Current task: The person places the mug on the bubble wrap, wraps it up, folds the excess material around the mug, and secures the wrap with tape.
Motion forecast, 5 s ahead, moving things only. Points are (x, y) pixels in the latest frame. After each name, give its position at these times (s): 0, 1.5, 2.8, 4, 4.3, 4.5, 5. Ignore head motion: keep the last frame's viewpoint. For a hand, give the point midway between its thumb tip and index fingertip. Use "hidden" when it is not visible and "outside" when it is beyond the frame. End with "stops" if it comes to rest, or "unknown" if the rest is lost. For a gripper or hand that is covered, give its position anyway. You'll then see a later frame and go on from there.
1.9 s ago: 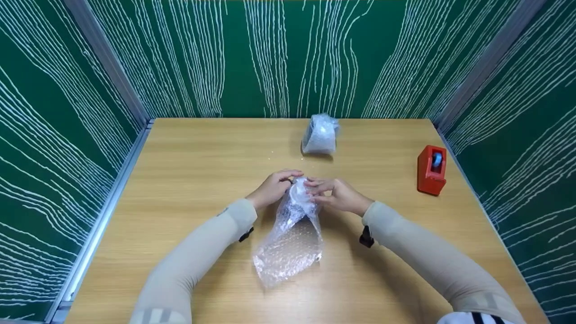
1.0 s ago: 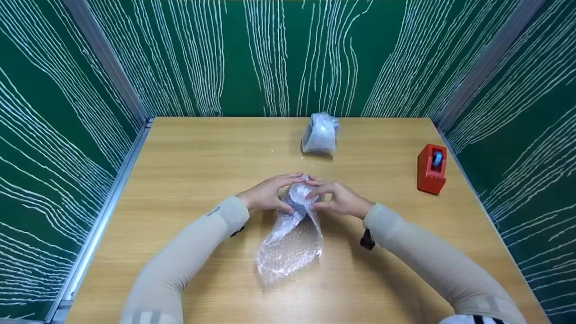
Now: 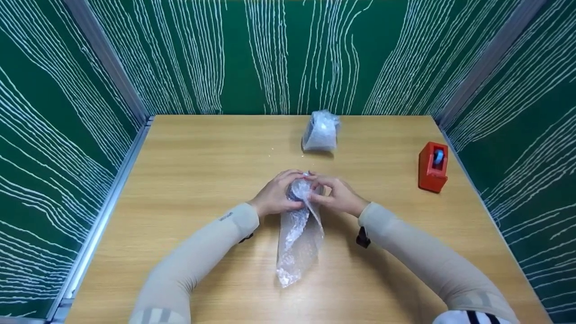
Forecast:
mug in clear bubble wrap: (300, 216) (302, 207) (304, 197) (303, 197) (303, 192) (304, 189) (305, 182)
left hand: (317, 188) (317, 182) (315, 174) stops
right hand: (321, 194) (321, 184) (332, 222) (320, 219) (324, 211) (328, 204) (332, 190)

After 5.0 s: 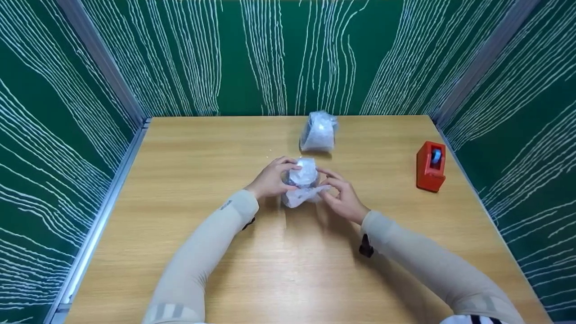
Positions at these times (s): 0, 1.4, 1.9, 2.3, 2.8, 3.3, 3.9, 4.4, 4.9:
left hand: (312, 177) (299, 178) (298, 173) (306, 161) (312, 164) (312, 168) (321, 175) stops
right hand: (330, 190) (328, 174) (328, 175) (327, 172) (329, 172) (326, 165) (325, 170) (328, 181) (353, 174)

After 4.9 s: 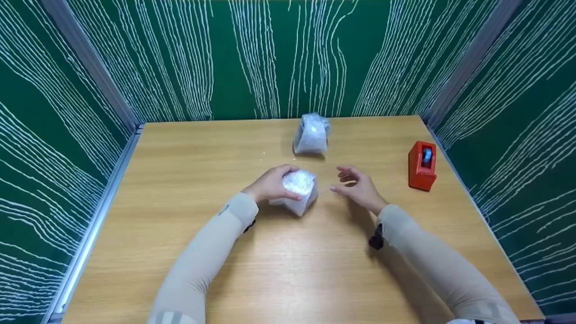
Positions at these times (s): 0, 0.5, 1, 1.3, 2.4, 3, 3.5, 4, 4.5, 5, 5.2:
strip of clear tape: hidden hidden hidden hidden hidden hidden (431, 168) (430, 167) (431, 175) (429, 181) (428, 184)
right hand: (346, 175) (375, 164) (401, 156) (418, 154) (441, 165) (435, 166) (435, 163) (442, 164) (443, 177) (443, 186) (442, 190)

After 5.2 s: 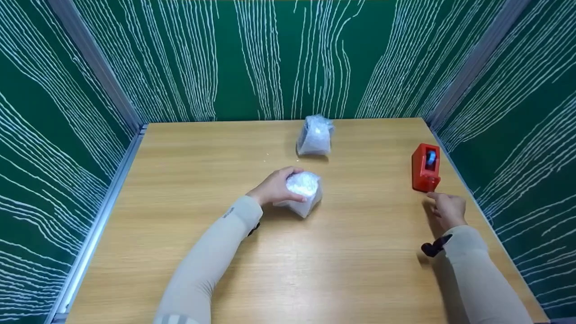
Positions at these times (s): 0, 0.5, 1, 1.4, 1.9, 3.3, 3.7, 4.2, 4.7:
strip of clear tape: (431, 186) (431, 187) (434, 182) (432, 181) (432, 179) (433, 180) (432, 181) (419, 169) (391, 163)
right hand: (446, 193) (441, 190) (447, 181) (441, 177) (443, 177) (441, 180) (440, 180) (426, 166) (402, 157)

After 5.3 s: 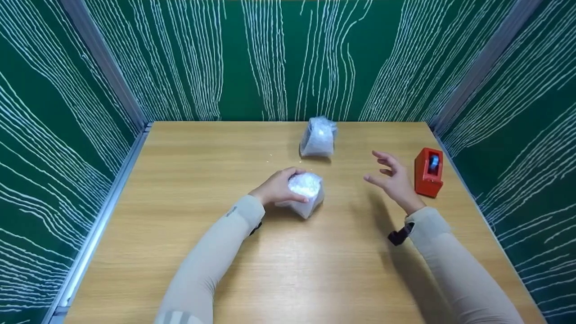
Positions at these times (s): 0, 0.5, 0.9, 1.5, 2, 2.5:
strip of clear tape: (370, 165) (345, 169) (328, 173) (311, 180) (316, 181) (321, 184)
right hand: (380, 160) (355, 164) (339, 170) (322, 177) (327, 178) (333, 180)

